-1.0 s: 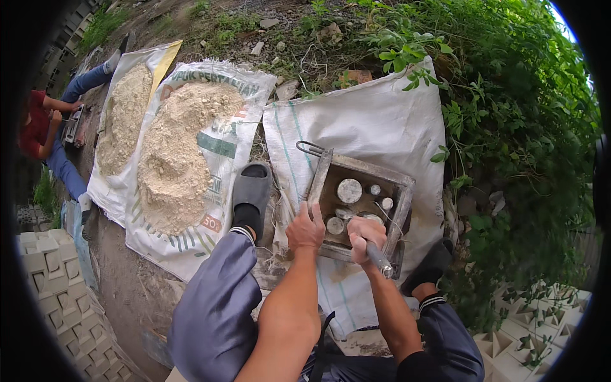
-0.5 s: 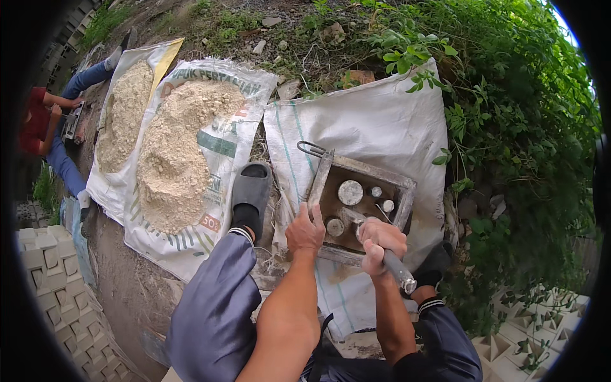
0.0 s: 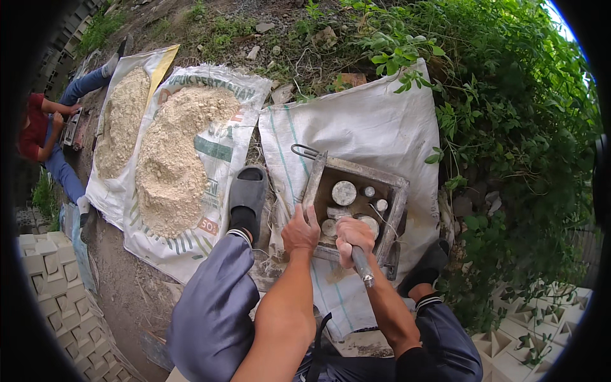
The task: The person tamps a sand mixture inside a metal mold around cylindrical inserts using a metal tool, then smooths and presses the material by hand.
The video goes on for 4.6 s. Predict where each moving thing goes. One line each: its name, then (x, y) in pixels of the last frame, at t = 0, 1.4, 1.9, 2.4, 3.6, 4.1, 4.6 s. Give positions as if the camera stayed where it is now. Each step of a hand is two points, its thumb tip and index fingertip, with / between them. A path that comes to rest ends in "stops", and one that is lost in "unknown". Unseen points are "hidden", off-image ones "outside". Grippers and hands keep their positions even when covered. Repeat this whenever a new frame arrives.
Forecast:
metal tamping tool with flat blade: (355, 246) (502, 354) (511, 291) (518, 249) (412, 248) (418, 253) (418, 253)
left hand: (311, 206)/(302, 210) (316, 190)/(307, 183) (375, 218)/(377, 201) (375, 229)/(374, 222) (327, 262)/(318, 244) (325, 277)/(328, 272) (334, 261)/(333, 258)
right hand: (344, 241)/(351, 247) (482, 259)/(484, 284) (502, 216)/(490, 232) (499, 208)/(480, 212) (415, 246)/(419, 241) (352, 289)/(351, 293) (368, 268)/(374, 260)

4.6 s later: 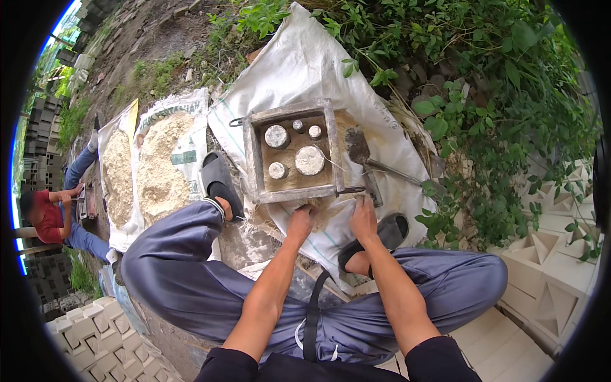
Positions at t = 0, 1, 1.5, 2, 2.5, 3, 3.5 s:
metal tamping tool with flat blade: (381, 166) (381, 166) (381, 166) (381, 166) (381, 166) (381, 166) (393, 175)
left hand: (316, 212)/(315, 210) (313, 220)/(313, 205) (291, 215)/(290, 206) (291, 212)/(290, 204) (314, 210)/(318, 215) (294, 144)/(308, 140) (317, 151)/(317, 145)
right hand: (353, 207)/(356, 198) (329, 217)/(336, 200) (308, 213)/(326, 195) (298, 221)/(295, 212) (328, 207)/(333, 212) (335, 121)/(331, 123) (371, 168)/(375, 155)

